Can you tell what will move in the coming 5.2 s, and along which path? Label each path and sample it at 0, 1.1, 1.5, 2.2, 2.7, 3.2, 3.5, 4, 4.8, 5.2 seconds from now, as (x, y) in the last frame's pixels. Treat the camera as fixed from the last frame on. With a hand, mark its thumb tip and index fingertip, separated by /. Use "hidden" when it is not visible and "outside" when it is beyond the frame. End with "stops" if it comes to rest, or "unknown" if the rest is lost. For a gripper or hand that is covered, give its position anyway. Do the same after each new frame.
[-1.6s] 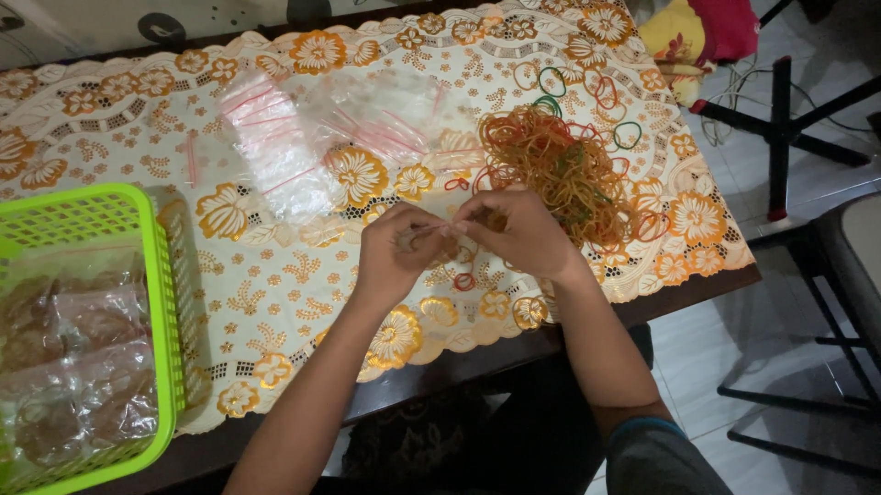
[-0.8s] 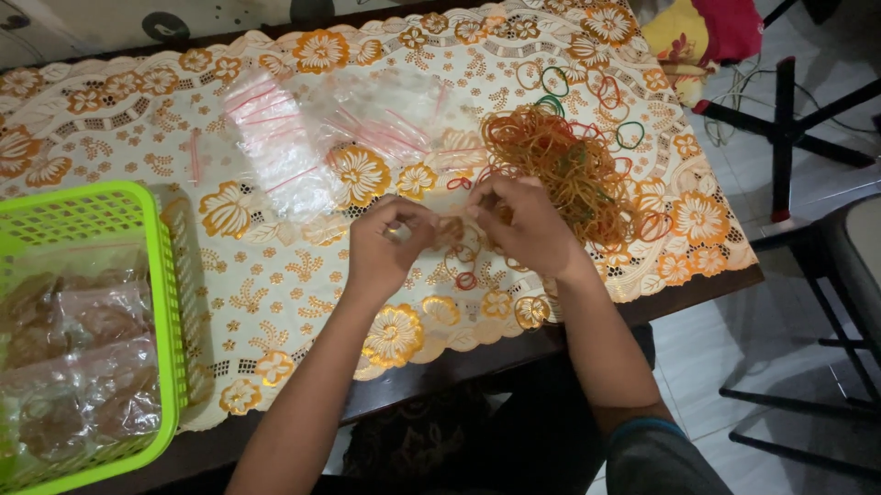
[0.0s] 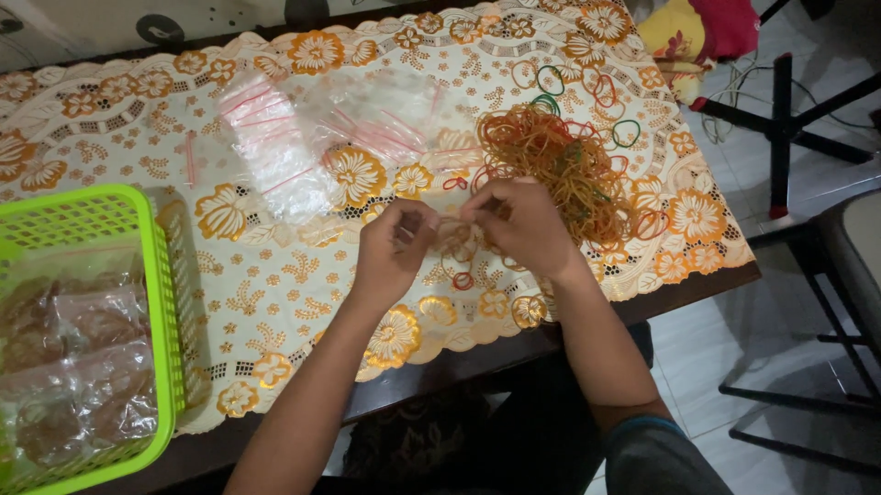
clear zip bag of tan rubber bands: (449, 232) (441, 217) (429, 207) (147, 281) (55, 292) outside (8, 309) (94, 293) stops
left hand: (433, 220)/(434, 215) (419, 212)/(417, 200) (400, 213)/(391, 198) (176, 302)/(179, 286) (67, 329)/(59, 308) (66, 351)/(43, 323) (86, 348)/(54, 320) (343, 282)/(317, 237) (353, 192)/(336, 169) (345, 201)/(340, 196)
right hand: (468, 214)/(462, 209) (464, 203)/(453, 200) (468, 190)/(459, 200) (241, 216)/(239, 219) (145, 239)/(151, 235) (113, 347)/(75, 318) (111, 333)/(69, 307) (352, 232)/(319, 178) (367, 214)/(359, 176) (360, 217)/(349, 181)

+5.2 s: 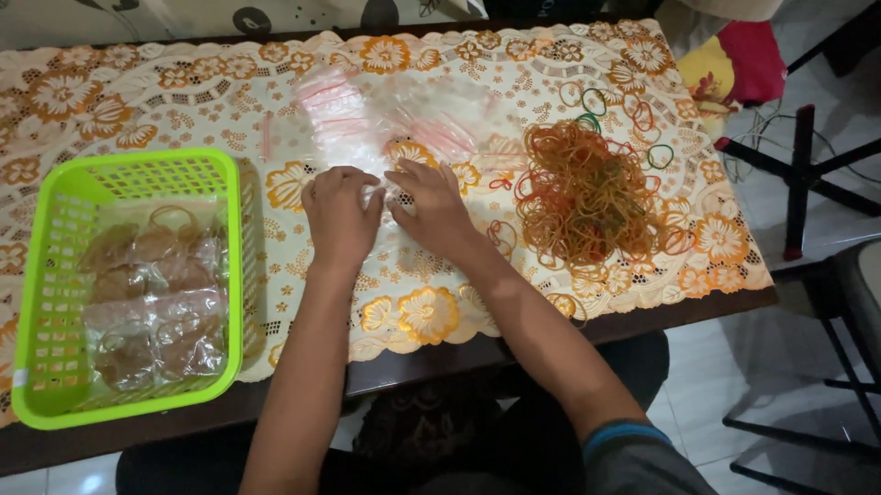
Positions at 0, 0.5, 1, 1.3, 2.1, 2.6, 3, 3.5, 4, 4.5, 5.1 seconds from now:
small clear zip bag: (372, 197) (386, 201) (391, 205) (393, 205) (392, 203) (392, 205) (392, 216) (394, 225) (392, 219) (384, 225) (385, 228)
left hand: (379, 191)/(375, 186) (383, 185)/(380, 184) (392, 189)/(390, 190) (396, 187)/(389, 193) (391, 181)/(398, 194) (385, 181)/(392, 192) (380, 181)/(391, 190) (371, 183)/(376, 201) (378, 180)/(401, 179) (386, 181)/(428, 181) (393, 185)/(427, 195)
right hand: (390, 208)/(384, 174) (393, 191)/(386, 172) (397, 187)/(394, 177) (400, 181)/(400, 175) (393, 188)/(390, 179) (399, 185)/(387, 171) (395, 185)/(377, 171) (399, 202)/(390, 201) (399, 201)/(397, 192) (392, 224)/(392, 203) (392, 212)/(390, 200)

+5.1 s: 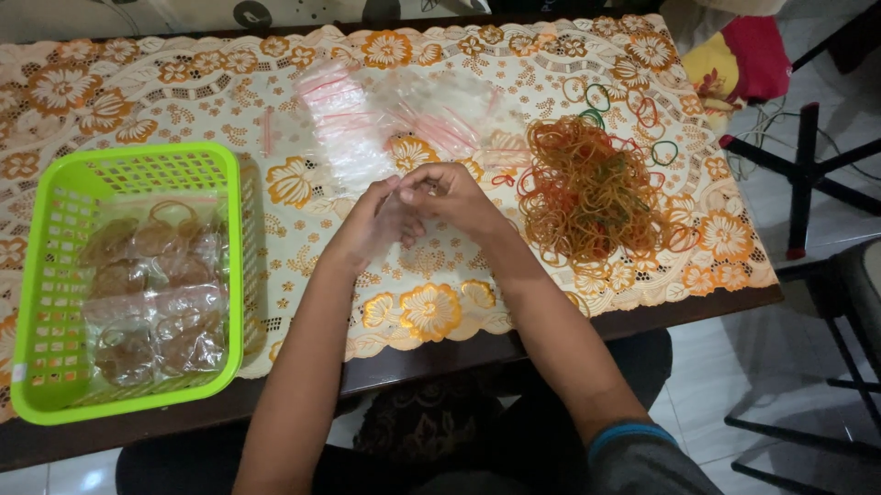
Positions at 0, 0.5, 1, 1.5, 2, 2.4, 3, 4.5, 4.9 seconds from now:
small clear zip bag: (388, 220) (389, 222) (389, 221) (389, 221) (390, 221) (402, 221) (430, 226) (445, 223) (445, 223)
left hand: (396, 176)/(431, 187) (401, 180)/(430, 192) (407, 180)/(425, 202) (406, 180)/(427, 191) (410, 179)/(417, 202) (417, 183)/(426, 201) (435, 182)/(468, 210) (443, 186)/(471, 212) (443, 186)/(471, 211)
right hand: (396, 203)/(394, 191) (403, 196)/(399, 189) (400, 192)/(398, 185) (399, 197)/(397, 189) (402, 196)/(400, 189) (416, 198)/(422, 198) (493, 166)/(490, 156) (557, 177)/(552, 175) (549, 199)/(553, 179)

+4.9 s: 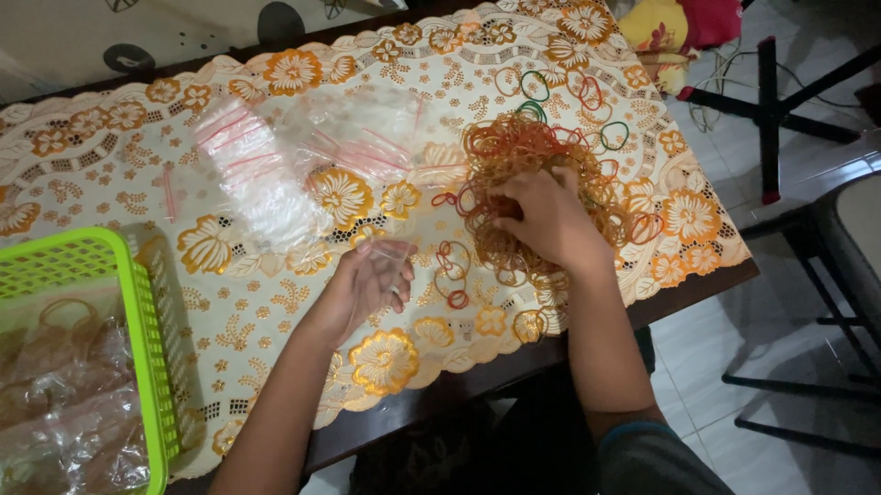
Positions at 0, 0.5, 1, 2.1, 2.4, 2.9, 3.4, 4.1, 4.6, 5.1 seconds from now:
small clear zip bag: (379, 275) (378, 275) (379, 275) (379, 276) (379, 275) (379, 275) (379, 275) (377, 276) (359, 261) (370, 275)
red rubber band: hidden hidden hidden hidden hidden (452, 185) (452, 185) (441, 189) (422, 223) (410, 254)
left hand: (365, 238)/(408, 252) (365, 239)/(409, 253) (366, 240)/(409, 254) (368, 241)/(411, 255) (368, 241)/(411, 254) (368, 240)/(411, 252) (370, 239)/(413, 253) (365, 239)/(410, 254) (330, 230)/(383, 233) (342, 243)/(403, 247)
right hand: (491, 224)/(493, 198) (493, 213)/(491, 207) (488, 214)/(491, 208) (485, 216)/(491, 209) (487, 208)/(492, 201) (485, 236)/(488, 234) (463, 207)/(464, 193) (447, 217)/(449, 206) (436, 228)/(439, 222) (427, 248)/(420, 240)

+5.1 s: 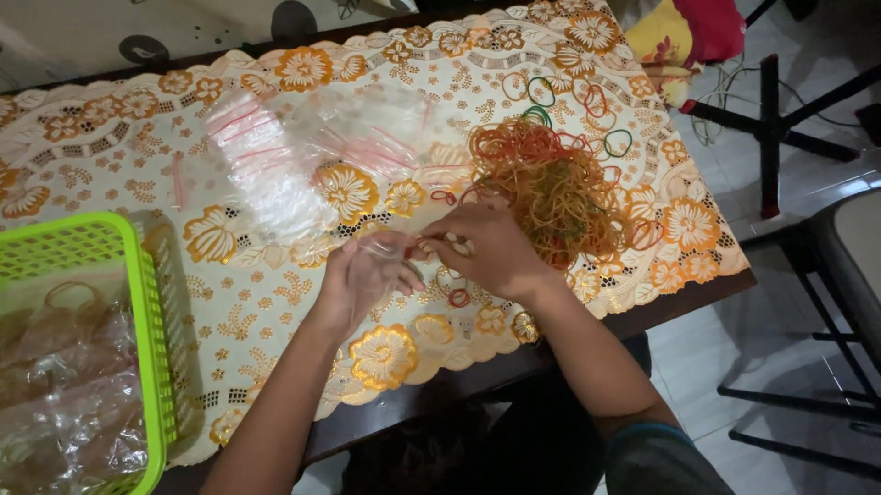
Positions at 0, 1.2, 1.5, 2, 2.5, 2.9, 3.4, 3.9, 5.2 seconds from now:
small clear zip bag: (374, 269) (355, 269) (362, 267) (369, 270) (366, 266) (369, 264) (371, 267) (378, 269) (380, 272)
red rubber band: (414, 249) (400, 278) (409, 263) (423, 262) (378, 233) (384, 227) (375, 243) hidden hidden
left hand: (348, 236)/(408, 243) (319, 223)/(400, 232) (329, 225)/(404, 237) (359, 229)/(414, 248) (361, 228)/(403, 247) (364, 226)/(405, 249) (374, 231)/(408, 250) (383, 238)/(408, 257) (384, 241)/(414, 255)
right hand: (431, 244)/(425, 236) (412, 291)/(409, 294) (429, 278)/(421, 278) (441, 270)/(440, 274) (391, 239)/(384, 230) (387, 235)/(387, 240) (381, 255)/(377, 262) (411, 278)/(379, 274) (391, 281)/(380, 277)

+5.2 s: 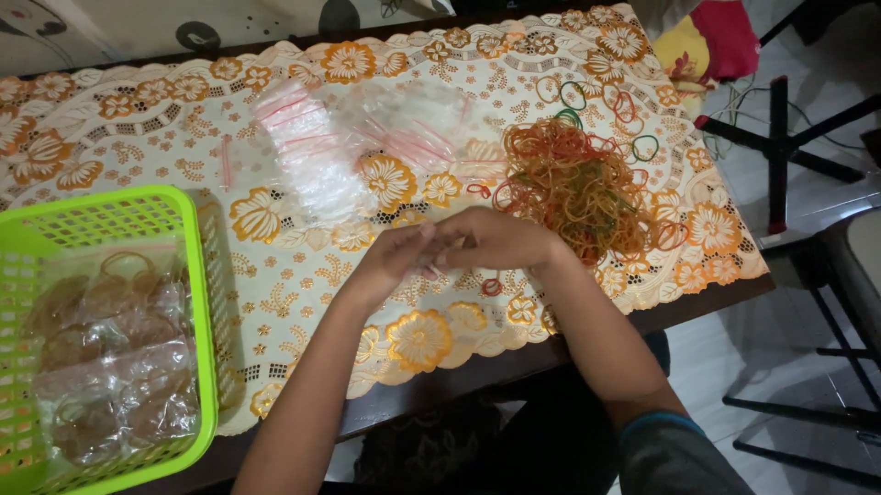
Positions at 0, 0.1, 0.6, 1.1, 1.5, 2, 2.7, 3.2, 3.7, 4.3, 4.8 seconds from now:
small clear zip bag: (425, 253) (422, 253) (423, 253) (423, 254) (422, 253) (424, 254) (426, 253) (425, 253) (426, 254) (413, 240) (413, 237)
left hand: (433, 223)/(454, 240) (428, 223)/(452, 243) (434, 222)/(455, 236) (431, 222)/(452, 239) (428, 219)/(452, 231) (436, 225)/(456, 232) (435, 224)/(455, 241) (438, 225)/(452, 251) (431, 226)/(451, 240) (401, 201)/(444, 218) (401, 202)/(446, 219)
right hand: (437, 261)/(425, 258) (446, 248)/(426, 246) (440, 252)/(424, 249) (436, 253)/(425, 254) (444, 246)/(426, 239) (430, 272)/(428, 274) (432, 259)/(436, 265) (432, 263)/(435, 266) (427, 272)/(425, 265) (512, 197)/(505, 187) (510, 194)/(507, 193)

